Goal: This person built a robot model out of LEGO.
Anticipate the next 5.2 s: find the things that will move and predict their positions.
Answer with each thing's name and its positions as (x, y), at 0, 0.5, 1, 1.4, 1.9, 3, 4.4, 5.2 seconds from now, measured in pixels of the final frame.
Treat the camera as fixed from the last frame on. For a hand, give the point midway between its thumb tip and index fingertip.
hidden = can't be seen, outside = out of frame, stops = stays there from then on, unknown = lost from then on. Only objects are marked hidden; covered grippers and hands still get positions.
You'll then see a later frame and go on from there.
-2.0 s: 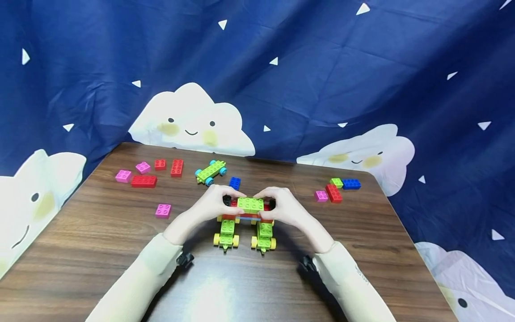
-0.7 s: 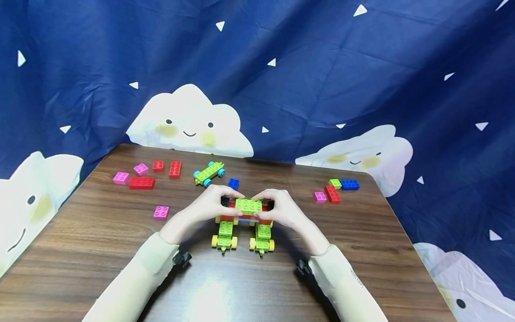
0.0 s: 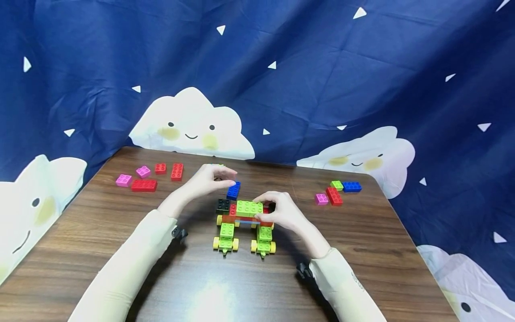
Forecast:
blue 2x4 LEGO brick: (233, 191) (233, 191) (233, 191) (236, 189) (235, 188) (236, 186) (246, 173) (251, 191)
left hand: (242, 179) (242, 182) (239, 186) (239, 187) (240, 187) (238, 192) (247, 178) (252, 195)
right hand: (260, 208) (260, 208) (260, 208) (261, 209) (261, 209) (261, 208) (270, 187) (265, 190)

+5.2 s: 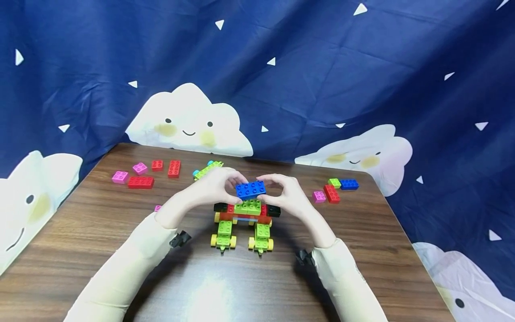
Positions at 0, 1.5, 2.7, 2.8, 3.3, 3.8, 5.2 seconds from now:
blue 2x4 LEGO brick: (250, 190) (249, 200) stops
right hand: (263, 188) (261, 201) stops

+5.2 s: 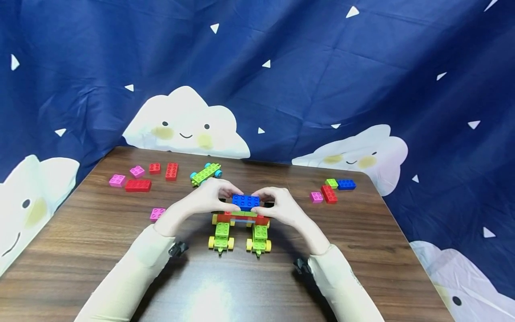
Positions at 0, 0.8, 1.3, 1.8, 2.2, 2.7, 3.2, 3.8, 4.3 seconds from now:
right hand: (258, 202) (258, 204) (279, 190) (336, 165) (361, 163) (363, 175) (358, 180) stops

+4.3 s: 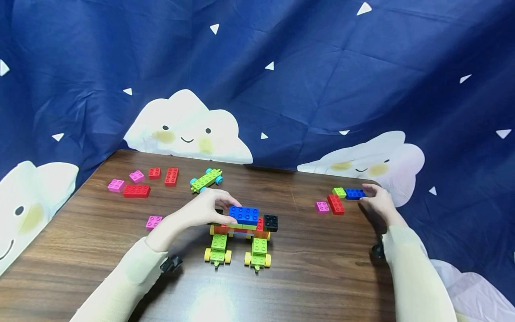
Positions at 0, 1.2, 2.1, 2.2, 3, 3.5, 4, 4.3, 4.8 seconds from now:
blue 2x4 LEGO brick: (355, 193) (356, 195) (359, 195) (360, 193) (332, 179) (285, 185) (250, 203) (244, 210) (240, 211)
left hand: (245, 215) (245, 215) (245, 214) (245, 214) (245, 214) (245, 209) (247, 199) (248, 202) (247, 204)
right hand: (367, 192) (364, 194) (368, 195) (369, 193) (343, 178) (300, 180) (266, 197) (260, 204) (256, 205)

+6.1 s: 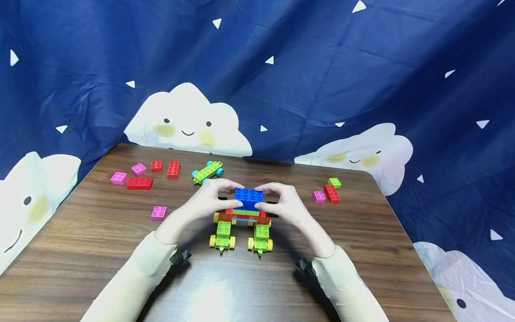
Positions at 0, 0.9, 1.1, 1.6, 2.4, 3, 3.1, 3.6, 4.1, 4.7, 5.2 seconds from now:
left hand: (249, 196) (249, 197) (249, 197) (249, 198) (249, 198) (242, 192) (238, 190) (204, 175) (166, 165) (148, 168) (150, 176)

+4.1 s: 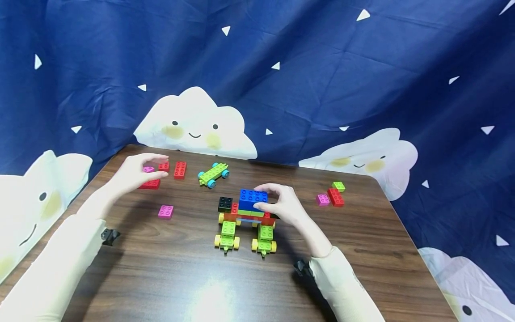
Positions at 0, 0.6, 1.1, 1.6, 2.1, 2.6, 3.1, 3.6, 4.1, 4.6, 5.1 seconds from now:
red 2x4 LEGO brick: (150, 184) (150, 184) (150, 184) (149, 182) (149, 182) (149, 182) (160, 174) (183, 168) (208, 171) (227, 177) (238, 184)
left hand: (174, 165) (156, 168) (158, 176) (159, 180) (158, 182) (158, 182) (169, 175) (194, 170) (221, 174) (239, 180) (250, 188)
right hand: (261, 197) (260, 197) (260, 197) (260, 197) (260, 197) (260, 197) (260, 197) (260, 197) (260, 197) (258, 189) (255, 188)

